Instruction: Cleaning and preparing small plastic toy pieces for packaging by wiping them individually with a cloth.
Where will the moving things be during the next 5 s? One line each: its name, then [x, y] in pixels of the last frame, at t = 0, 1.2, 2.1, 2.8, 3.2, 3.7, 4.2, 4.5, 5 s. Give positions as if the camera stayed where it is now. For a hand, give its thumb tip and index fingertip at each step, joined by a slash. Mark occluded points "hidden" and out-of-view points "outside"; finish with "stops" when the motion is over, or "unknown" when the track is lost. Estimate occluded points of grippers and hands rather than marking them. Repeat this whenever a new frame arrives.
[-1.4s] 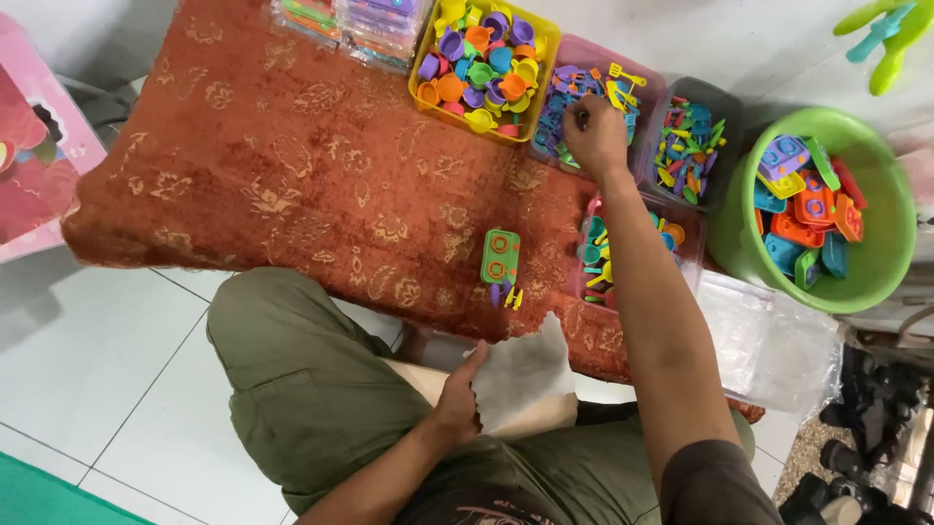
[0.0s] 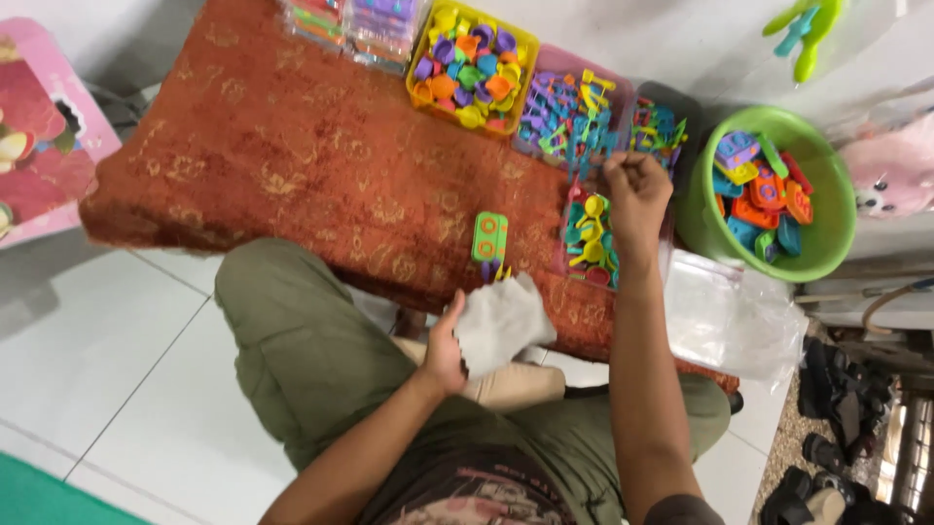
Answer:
white and purple cloth: [502, 324] [518, 353] [508, 340] [513, 346] [514, 344] [516, 345] [520, 336] [524, 335] [521, 329]
bunch of blue toy utensils: [594, 157] [524, 349] [508, 343] [502, 354] [500, 361] [494, 357] [505, 360] [509, 360] [503, 347]
left hand: [470, 280]/[500, 289] [521, 334]/[513, 328] [486, 305]/[499, 309] [516, 339]/[513, 320] [516, 340]/[514, 324] [515, 343]/[511, 320] [516, 339]/[511, 318] [518, 348]/[515, 324] [512, 334]/[509, 313]
right hand: [611, 163]/[613, 162] [539, 365]/[537, 361] [544, 328]/[540, 335] [535, 337]/[531, 342] [537, 336]/[529, 346] [527, 339]/[526, 343] [538, 340]/[532, 349] [539, 339]/[536, 347] [531, 336]/[535, 349]

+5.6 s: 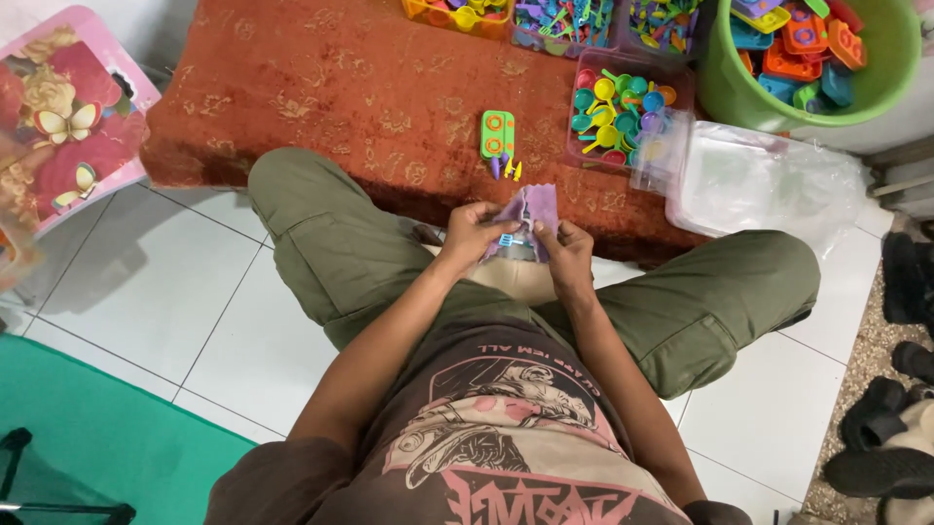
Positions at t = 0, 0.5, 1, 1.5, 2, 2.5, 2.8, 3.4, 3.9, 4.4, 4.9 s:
bunch of blue toy utensils: [511, 238] [517, 219] [523, 212] [523, 207] [522, 203] [521, 199] [525, 196] hidden hidden hidden [519, 218]
left hand: [516, 229]/[509, 214] [499, 202]/[504, 217] [508, 222]/[506, 210] [518, 238]/[511, 217] [524, 236]/[512, 217] [514, 234]/[505, 216] [519, 242]/[518, 218] [519, 228]/[517, 230] [514, 235]/[520, 229] [516, 230]/[514, 233] [520, 238]/[524, 222]

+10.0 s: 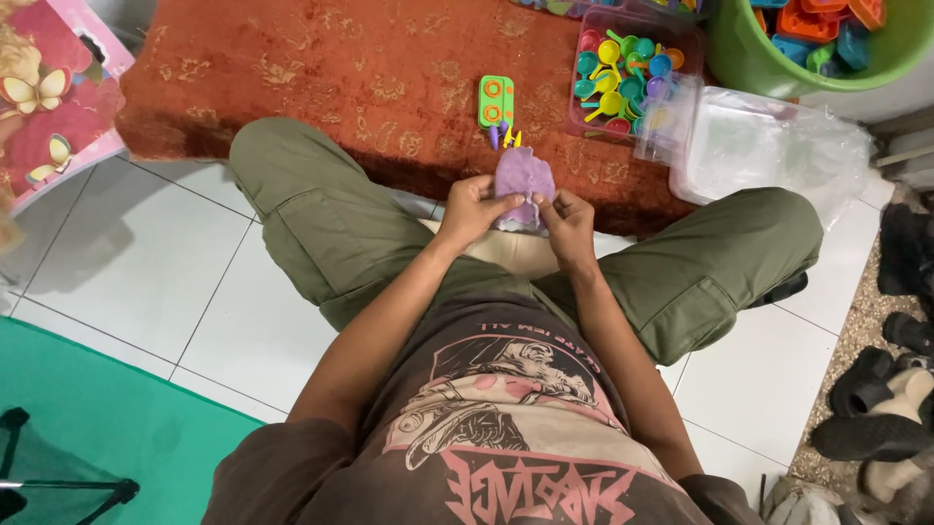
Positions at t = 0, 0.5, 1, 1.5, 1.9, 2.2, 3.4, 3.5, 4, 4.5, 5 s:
white and purple cloth: [522, 190] [524, 200] [529, 202] [529, 204] [522, 213] [521, 209] [523, 215] [520, 210] [509, 198] [441, 166] [437, 146]
bunch of blue toy utensils: hidden [529, 177] [530, 179] [530, 184] [528, 186] [526, 189] [527, 194] [527, 194] [529, 186] [526, 136] [501, 101]
left hand: [522, 203]/[515, 185] [520, 197]/[517, 191] [519, 203]/[516, 200] [514, 205]/[517, 192] [523, 198]/[516, 198] [523, 191]/[517, 193] [521, 202]/[517, 195] [516, 197]/[505, 192] [508, 187]/[512, 173] [418, 146]/[420, 140] [394, 121]/[414, 118]
right hand: [533, 195]/[536, 208] [531, 198]/[535, 196] [530, 198]/[538, 198] [546, 187]/[543, 189] [530, 199]/[537, 197] [539, 194]/[538, 196] [541, 196]/[541, 193] [543, 196]/[539, 194] [534, 192]/[537, 185] [549, 131]/[553, 137] [535, 165]/[542, 136]

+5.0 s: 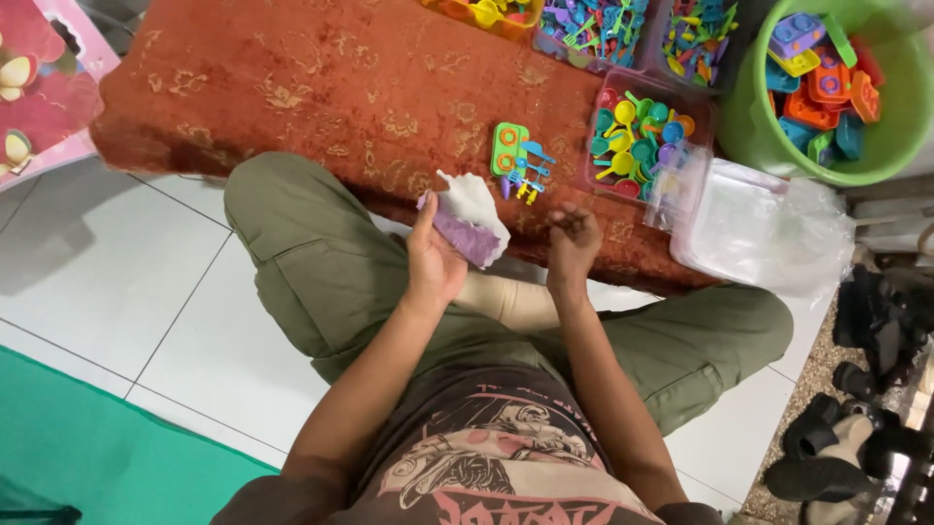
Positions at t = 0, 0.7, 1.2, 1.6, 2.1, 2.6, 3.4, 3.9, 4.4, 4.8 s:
white and purple cloth: [468, 220] [471, 147] [453, 174] [470, 186] [469, 186] [460, 177] [481, 226] [497, 249] [496, 248] [500, 239]
small green toy cup: hidden hidden hidden hidden hidden outside [514, 215] [525, 236] [523, 248] [523, 247]
left hand: [428, 194]/[447, 188] [377, 170]/[445, 158] [429, 172]/[439, 159] [467, 181]/[456, 183] [450, 187]/[466, 175] [458, 201]/[450, 170] [449, 217]/[481, 196] [474, 209]/[464, 238] [502, 235]/[501, 218] [495, 240]/[498, 218]
right hand: [553, 232]/[563, 206] [484, 129]/[503, 85] [483, 39]/[483, 27] outside outside outside [499, 225]/[520, 220] [510, 252]/[528, 223] [514, 262]/[513, 231] [515, 255]/[522, 226]

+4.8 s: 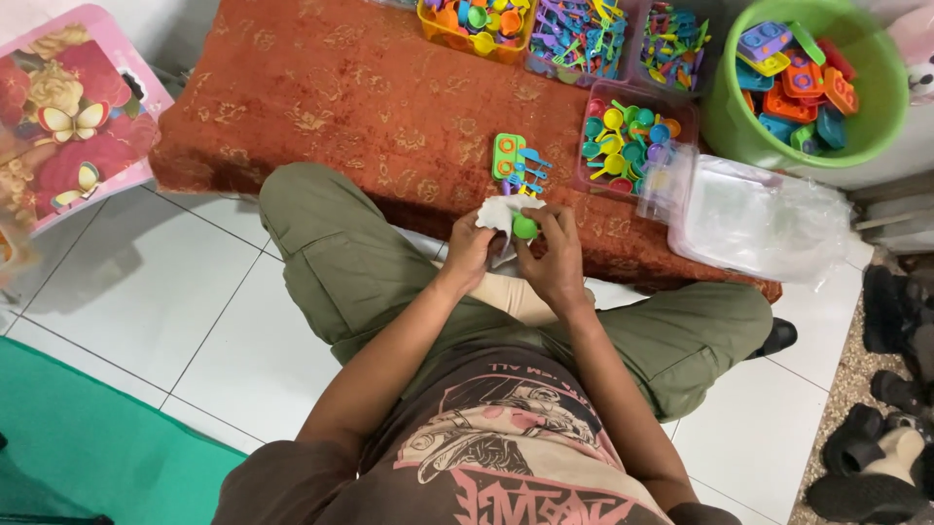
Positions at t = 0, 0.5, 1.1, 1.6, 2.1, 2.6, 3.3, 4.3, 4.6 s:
white and purple cloth: [504, 226] [514, 239] [510, 235] [531, 226] [531, 223] [525, 234] [519, 239] [529, 247] [523, 240]
left hand: [501, 230]/[503, 210] [498, 229]/[501, 210] [502, 230]/[509, 207] [520, 230]/[521, 218] [519, 230]/[519, 216] [515, 225]/[519, 226] [525, 227]/[526, 210] [508, 252]/[526, 219] [513, 249]/[529, 213]
right hand: [517, 236]/[521, 207] [538, 230]/[536, 234] [526, 236]/[539, 231] [536, 230]/[548, 229] [527, 240]/[545, 240] [534, 232]/[546, 235] [528, 229]/[543, 228] [540, 222]/[553, 228] [533, 227]/[550, 231]

